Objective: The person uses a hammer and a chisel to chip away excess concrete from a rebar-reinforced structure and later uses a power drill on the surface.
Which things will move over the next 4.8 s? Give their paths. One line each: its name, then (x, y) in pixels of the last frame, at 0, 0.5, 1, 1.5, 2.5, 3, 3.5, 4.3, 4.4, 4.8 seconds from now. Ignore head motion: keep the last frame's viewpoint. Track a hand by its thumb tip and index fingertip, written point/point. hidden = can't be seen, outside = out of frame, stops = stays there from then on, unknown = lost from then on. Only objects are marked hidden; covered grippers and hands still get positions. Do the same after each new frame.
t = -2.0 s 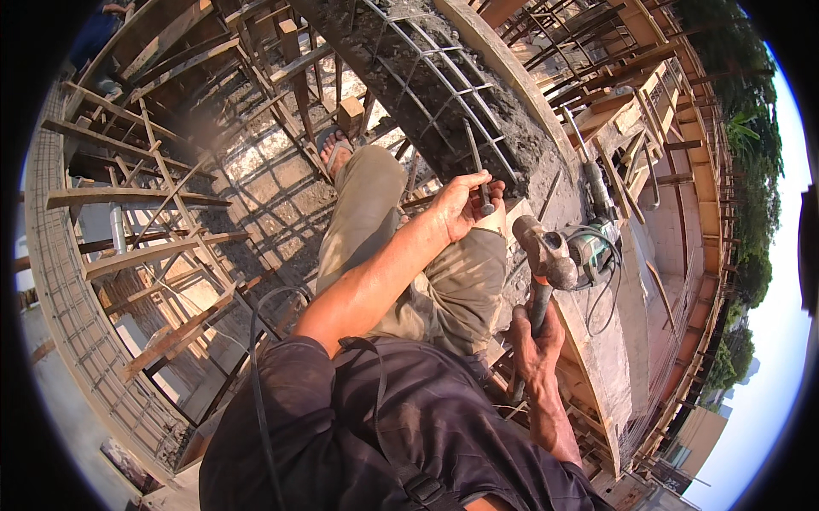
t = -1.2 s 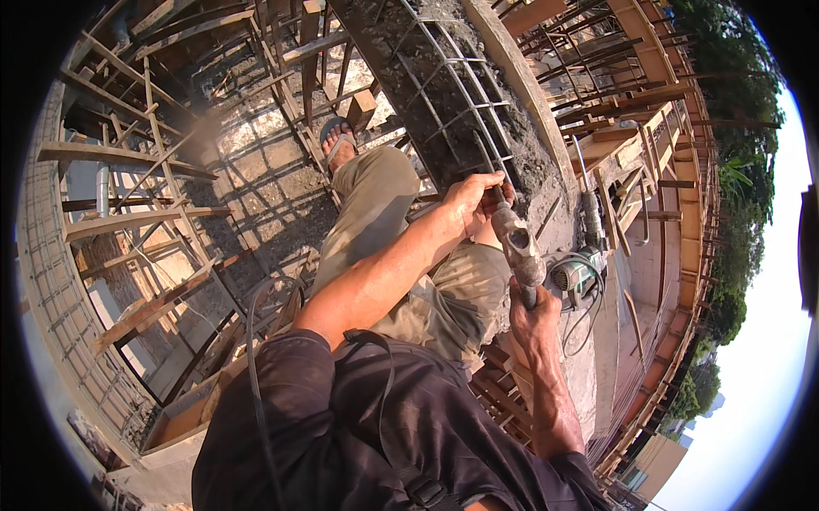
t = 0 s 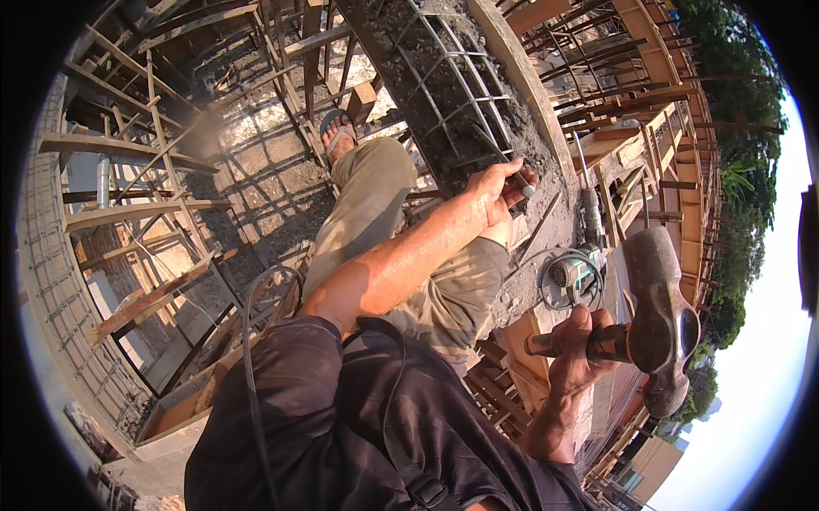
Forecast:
ball-peen hammer with black and orange handle: (630, 342) (630, 325) (551, 262) (654, 312) (604, 305) (626, 294) (597, 250) (596, 223) (544, 219) (658, 254)
pointed steel hand chisel: (507, 167) (517, 170) (508, 158) (480, 145) (481, 167) (500, 164) (505, 150) (504, 141) stops
left hand: (519, 158)/(522, 168) (525, 157)/(530, 166) (516, 147)/(525, 151) (475, 132)/(485, 135) (489, 160)/(493, 166) (505, 154)/(510, 163) (507, 137)/(513, 143) (509, 131)/(514, 137) (505, 130)/(511, 135) (511, 130)/(519, 135)
right hand: (572, 301)/(567, 328) (584, 303)/(581, 334) (528, 282)/(530, 304) (618, 297)/(612, 313) (568, 309)/(566, 322) (591, 290)/(587, 309) (572, 245)/(567, 273) (570, 227)/(569, 249) (534, 235)/(538, 253) (613, 211)/(604, 239)

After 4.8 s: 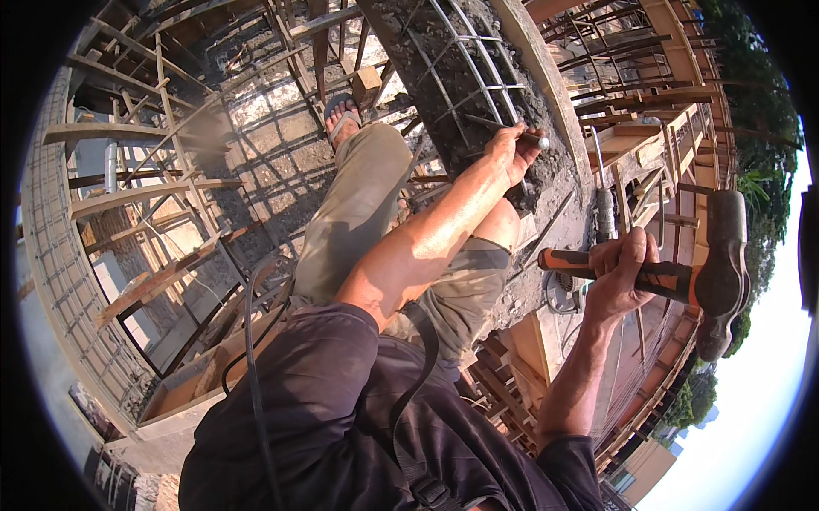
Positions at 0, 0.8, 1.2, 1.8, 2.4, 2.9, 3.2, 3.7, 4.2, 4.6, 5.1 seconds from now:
ball-peen hammer with black and orange handle: (669, 280) (575, 214) (573, 196) (573, 198) (560, 197) (577, 177) (666, 220) (550, 234) (502, 326) (489, 319) (470, 326)
pointed steel hand chisel: (511, 132) (506, 130) (506, 127) (505, 121) (508, 125) (503, 121) (503, 122) (514, 127) (498, 141) (499, 101) (472, 109)
left hand: (520, 122)/(528, 128) (518, 122)/(528, 126) (521, 120)/(530, 124) (517, 110)/(528, 114) (528, 115)/(536, 118) (521, 110)/(530, 114) (516, 110)/(523, 113) (519, 111)/(496, 109) (529, 140)/(496, 153) (533, 97)/(507, 117) (501, 86)/(479, 116)
right hand: (625, 226)/(611, 256) (552, 229)/(557, 252) (570, 219)/(569, 242) (558, 211)/(563, 231) (547, 214)/(555, 235) (574, 203)/(574, 224) (623, 220)/(623, 247) (532, 250)/(535, 269) (486, 336)/(485, 349) (475, 330)/(475, 339) (455, 322)/(456, 329)

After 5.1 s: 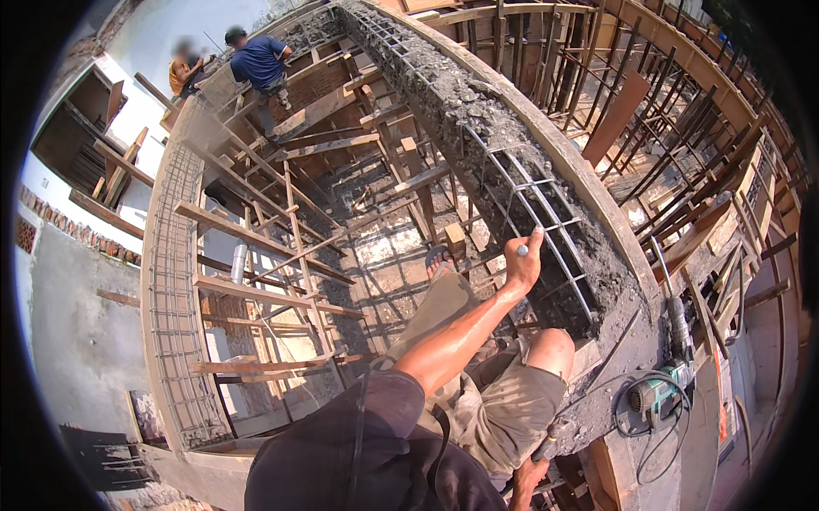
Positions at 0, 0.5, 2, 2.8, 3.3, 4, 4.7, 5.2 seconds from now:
pointed steel hand chisel: (518, 254) (528, 266) (534, 303) (538, 282) (495, 310) (505, 308) (497, 313) (483, 352)
left hand: (537, 229)/(527, 259) (561, 237)/(547, 264) (561, 289)/(547, 298) (531, 271)/(538, 280) (492, 319)/(493, 309) (502, 325)/(499, 309) (487, 337)/(489, 319) (485, 356)/(491, 349)

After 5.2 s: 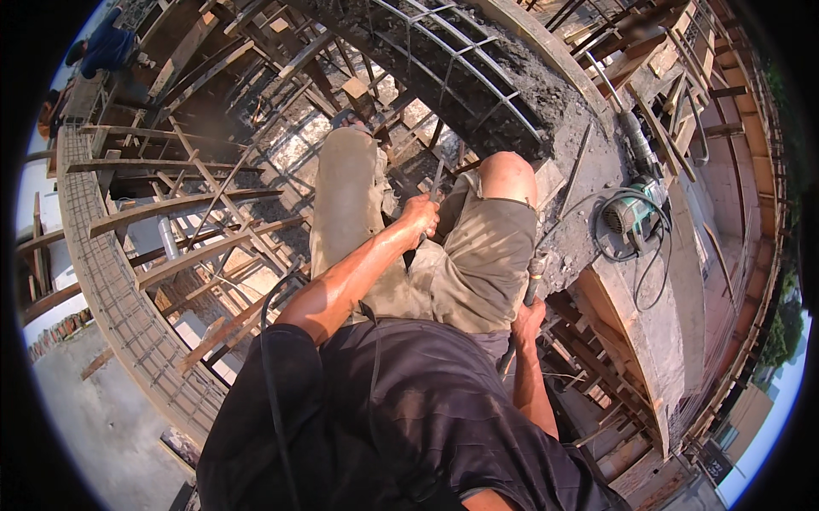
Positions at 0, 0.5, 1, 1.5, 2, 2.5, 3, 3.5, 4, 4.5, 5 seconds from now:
ball-peen hammer with black and orange handle: (531, 289) (533, 288) (531, 288) (525, 285) (519, 282) (526, 284) (530, 287) (535, 286) (558, 280) (615, 179) (561, 133)
pointed steel hand chisel: (430, 201) (436, 158) (431, 150) (433, 148) (434, 152) (454, 140) (488, 154) (484, 110) (499, 82) (501, 83) (494, 81)
left hand: (435, 204)/(438, 195) (437, 180)/(429, 164) (433, 164)/(425, 149) (428, 150)/(433, 159) (428, 155)/(434, 162) (455, 144)/(464, 147) (492, 159)/(502, 168) (497, 103)/(502, 107) (510, 67)/(516, 67) (511, 68)/(517, 67) (505, 68)/(511, 67)
right hand: (513, 293)/(517, 297) (514, 292)/(518, 301) (512, 292)/(517, 298) (513, 288)/(516, 293) (510, 288)/(512, 293) (512, 286)/(516, 297) (513, 288)/(519, 301) (514, 291)/(520, 298) (545, 290)/(548, 298) (577, 205)/(578, 229) (550, 167)/(563, 195)

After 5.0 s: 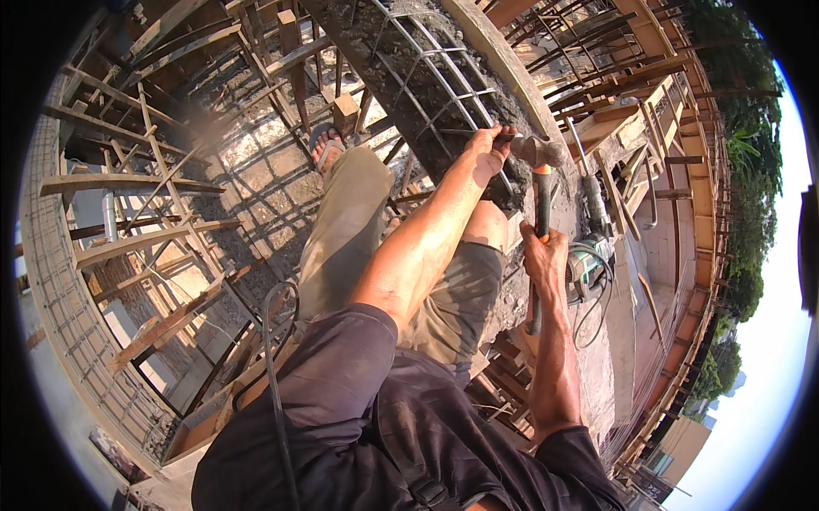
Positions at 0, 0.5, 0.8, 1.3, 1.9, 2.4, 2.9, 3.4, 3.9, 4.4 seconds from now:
ball-peen hammer with black and orange handle: (543, 195) (593, 192) (630, 189) (533, 190) (546, 180) (545, 190) (721, 265) (546, 233) (508, 325) (490, 324)
pointed steel hand chisel: (484, 133) (490, 132) (486, 130) (477, 129) (479, 130) (482, 133) (488, 134) (495, 137) (488, 137) (504, 165)
left hand: (497, 123)/(503, 124) (500, 120)/(505, 121) (496, 117)/(503, 118) (498, 117)/(505, 119) (501, 118)/(505, 120) (504, 120)/(507, 128) (500, 121)/(502, 133) (522, 116)/(507, 139) (516, 137)/(496, 146) (527, 176)/(509, 180)
right hand: (528, 223)/(534, 248) (568, 199)/(564, 225) (587, 207)/(588, 238) (528, 225)/(534, 248) (536, 218)/(543, 239) (542, 218)/(548, 237) (651, 195)/(636, 226) (529, 265)/(532, 284) (491, 344)/(491, 358) (473, 343)/(471, 355)

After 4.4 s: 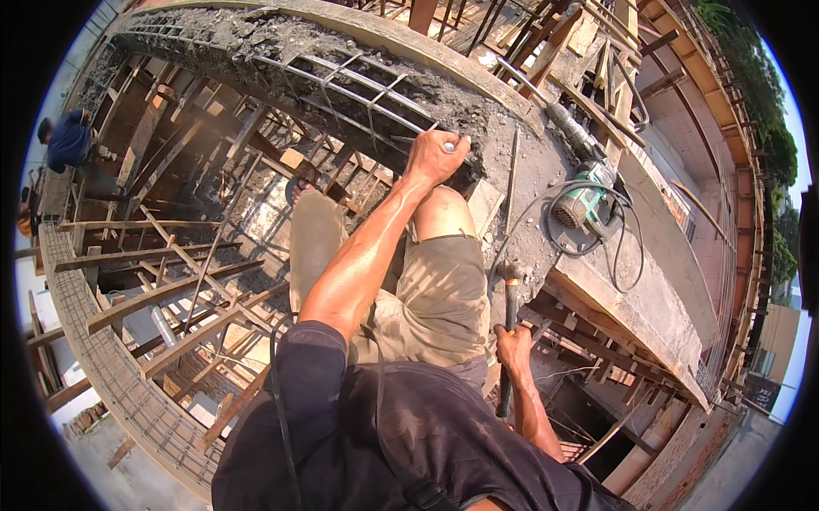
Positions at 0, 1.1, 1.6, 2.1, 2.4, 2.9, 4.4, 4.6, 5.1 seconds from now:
ball-peen hammer with black and orange handle: (511, 301) (503, 304) (494, 306) (489, 303) (492, 303) (659, 343) (521, 315) (502, 313) (486, 293)
pointed steel hand chisel: (433, 143) (311, 135) (308, 143) (442, 50) (547, 144) (561, 172) (629, 165) (616, 266) (603, 318)
left hand: (460, 141)/(448, 155) (318, 103)/(332, 133) (321, 111)/(326, 145) (496, 18)/(487, 79) (595, 137)/(558, 161) (642, 204)/(620, 206) (719, 153)/(648, 200) (654, 344)/(622, 330) (613, 405)/(587, 389)
right hand: (498, 327)/(502, 340) (490, 326)/(494, 336) (483, 320)/(491, 330) (482, 319)/(487, 326) (485, 319)/(491, 321) (630, 330)/(609, 353) (511, 331)/(513, 336) (498, 317)/(506, 321) (489, 303)/(503, 307)

